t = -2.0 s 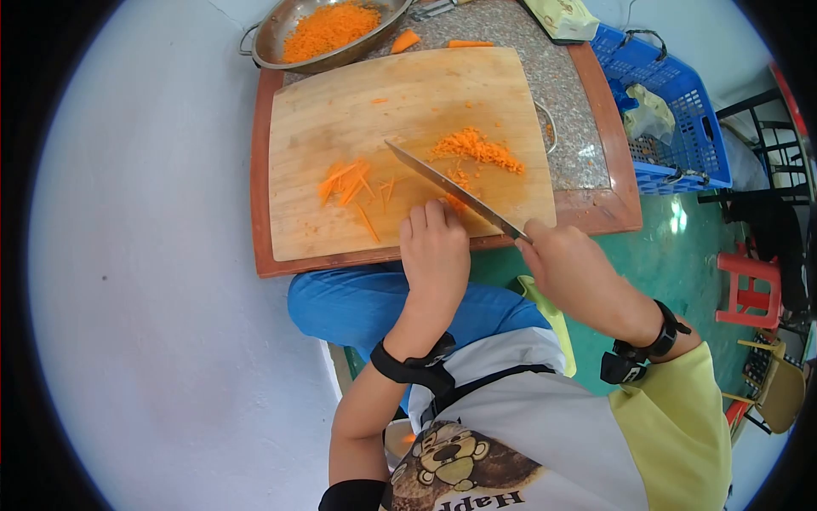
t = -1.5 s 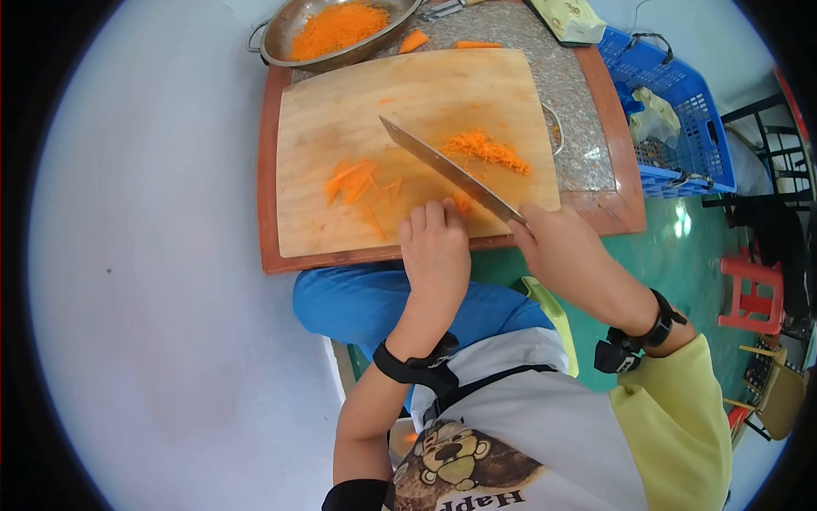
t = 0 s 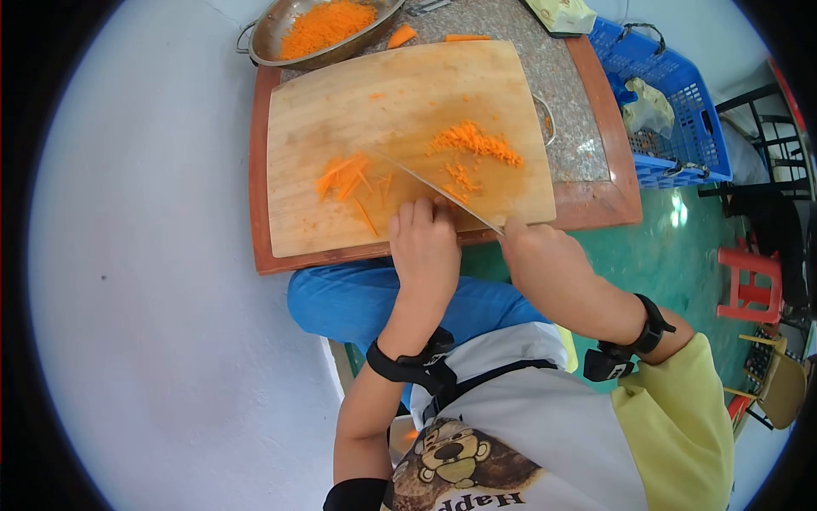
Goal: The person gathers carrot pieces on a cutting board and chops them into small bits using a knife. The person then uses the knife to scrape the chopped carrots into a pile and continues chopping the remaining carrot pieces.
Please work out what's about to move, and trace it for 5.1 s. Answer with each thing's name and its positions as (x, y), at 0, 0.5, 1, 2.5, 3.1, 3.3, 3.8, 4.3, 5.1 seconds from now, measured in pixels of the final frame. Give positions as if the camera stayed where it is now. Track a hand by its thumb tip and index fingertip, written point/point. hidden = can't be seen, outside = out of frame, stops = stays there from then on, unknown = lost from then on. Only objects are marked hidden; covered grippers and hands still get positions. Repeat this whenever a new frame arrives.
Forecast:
steel cleaver with black handle: (447, 194) (455, 184) (445, 197) (440, 186) (446, 182) (443, 189) (437, 194) (436, 180) (431, 193)
right hand: (517, 252)/(519, 248) (517, 237)/(531, 242) (514, 256)/(517, 249) (503, 243)/(516, 247) (506, 238)/(521, 245) (503, 245)/(519, 247) (504, 251)/(516, 250) (499, 232)/(514, 239) (504, 251)/(507, 248)

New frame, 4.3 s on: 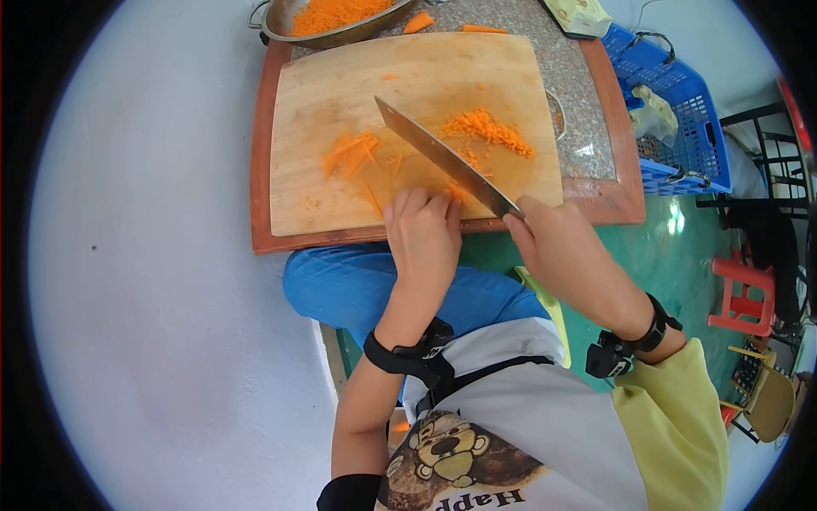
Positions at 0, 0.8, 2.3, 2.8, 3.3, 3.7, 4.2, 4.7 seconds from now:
steel cleaver with black handle: (451, 162) (443, 177) (453, 186) (465, 161) (458, 169) (477, 192) (526, 159) (510, 162)
right hand: (511, 219)/(525, 228) (513, 240)/(516, 237) (522, 247)/(530, 245) (518, 220)/(531, 228) (518, 227)/(526, 231) (545, 246)/(546, 238) (574, 214)/(586, 222) (570, 194)/(584, 199)

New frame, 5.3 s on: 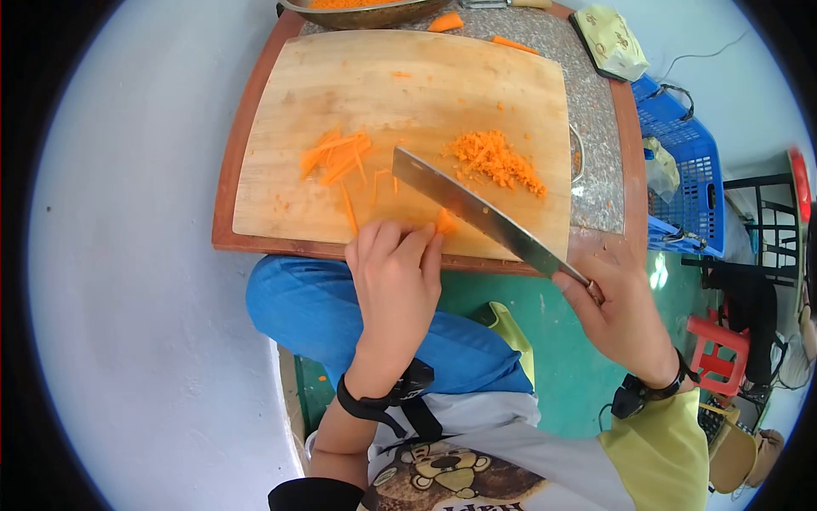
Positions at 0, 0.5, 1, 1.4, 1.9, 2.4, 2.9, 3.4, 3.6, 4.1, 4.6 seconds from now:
steel cleaver with black handle: (488, 218) (489, 237) (486, 241) (502, 233) (521, 229) (505, 243) (519, 242) (514, 243) (513, 245) (501, 234) (506, 240)
right hand: (560, 281)/(572, 283) (549, 299)/(566, 301) (544, 310)/(562, 308) (557, 305)/(570, 300) (580, 300)/(588, 301) (564, 305)/(588, 311) (580, 297)/(576, 283) (578, 303)/(594, 309) (575, 305)/(595, 310) (568, 286)/(572, 279) (572, 299)/(569, 280)

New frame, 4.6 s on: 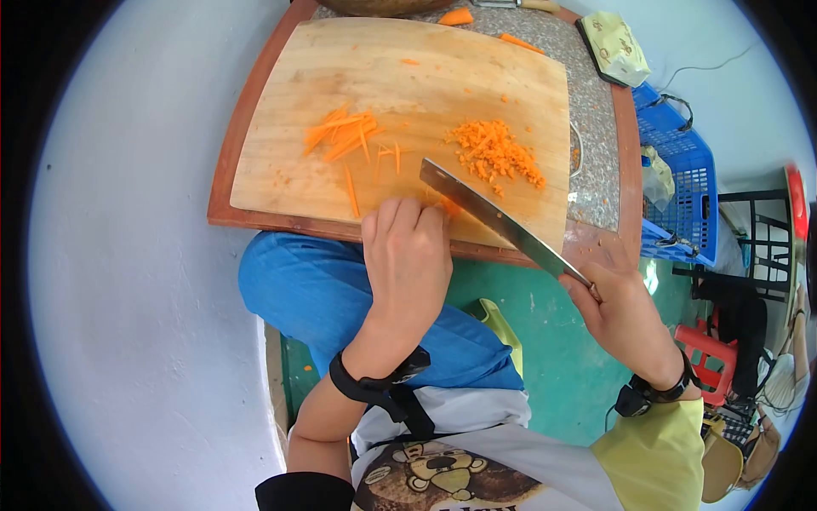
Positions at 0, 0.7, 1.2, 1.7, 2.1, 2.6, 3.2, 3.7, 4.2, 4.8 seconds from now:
steel cleaver with black handle: (506, 225) (492, 218) (513, 226) (507, 234) (497, 234) (530, 239) (501, 241) (542, 221) (521, 232) (487, 236)
right hand: (569, 285)/(566, 267) (555, 272)/(568, 270) (579, 280)/(579, 269) (562, 292)/(583, 300) (552, 288)/(577, 297) (583, 302)/(591, 307) (556, 297)/(579, 308) (589, 290)/(594, 295) (573, 296)/(585, 305) (542, 295)/(567, 303)

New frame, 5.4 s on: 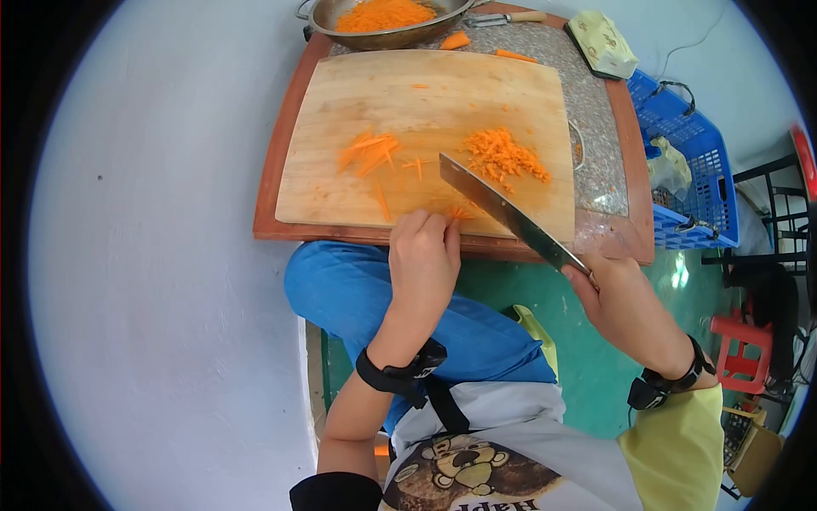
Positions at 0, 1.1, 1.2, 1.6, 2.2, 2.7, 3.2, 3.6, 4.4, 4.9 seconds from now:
steel cleaver with black handle: (514, 220) (534, 193) (542, 189) (565, 204) (513, 127) (510, 156) (504, 191) (507, 210) (500, 212) (497, 216)
small bunch of carrot strips: (458, 213) (455, 218) (455, 218) (455, 218) (455, 218) (455, 218) (455, 218) (447, 212) stops
left hand: (452, 222)/(446, 221) (455, 207)/(445, 202) (454, 196)/(446, 191) (409, 129)/(409, 152) (398, 120)/(419, 142) (420, 119)/(433, 141) (446, 226)/(428, 204) (439, 213)/(432, 209) (433, 207)/(429, 208) (413, 154)/(424, 159)
right hand: (566, 274)/(587, 284) (585, 250)/(594, 261) (592, 245)/(598, 257) (608, 232)/(622, 217) (592, 241)/(608, 259) (583, 208)/(576, 138) (570, 250)/(571, 235) (566, 258)/(569, 251) (564, 269)/(563, 262) (562, 258)/(571, 256)

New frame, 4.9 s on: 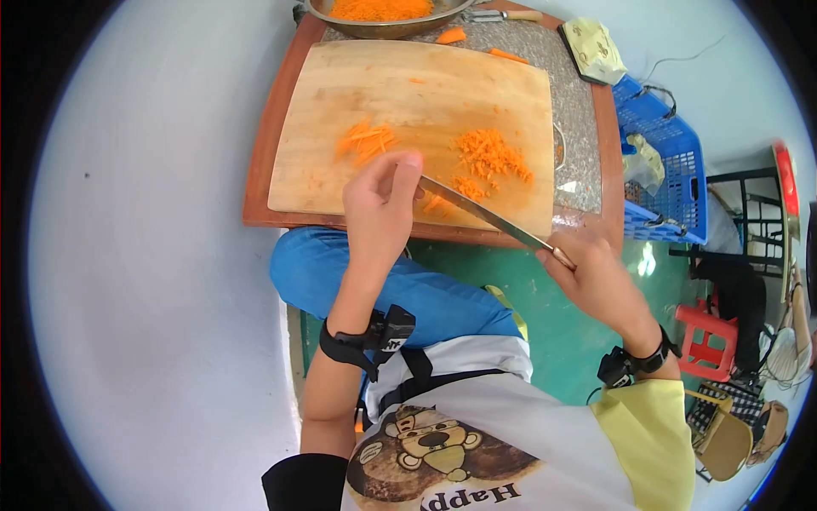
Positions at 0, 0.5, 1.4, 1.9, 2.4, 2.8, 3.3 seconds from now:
left hand: (418, 157)/(425, 160) (411, 161)/(425, 170) (410, 171)/(422, 178) (406, 176)/(418, 182) (405, 176)/(417, 179) (396, 158)/(411, 163) (413, 160)/(426, 168)

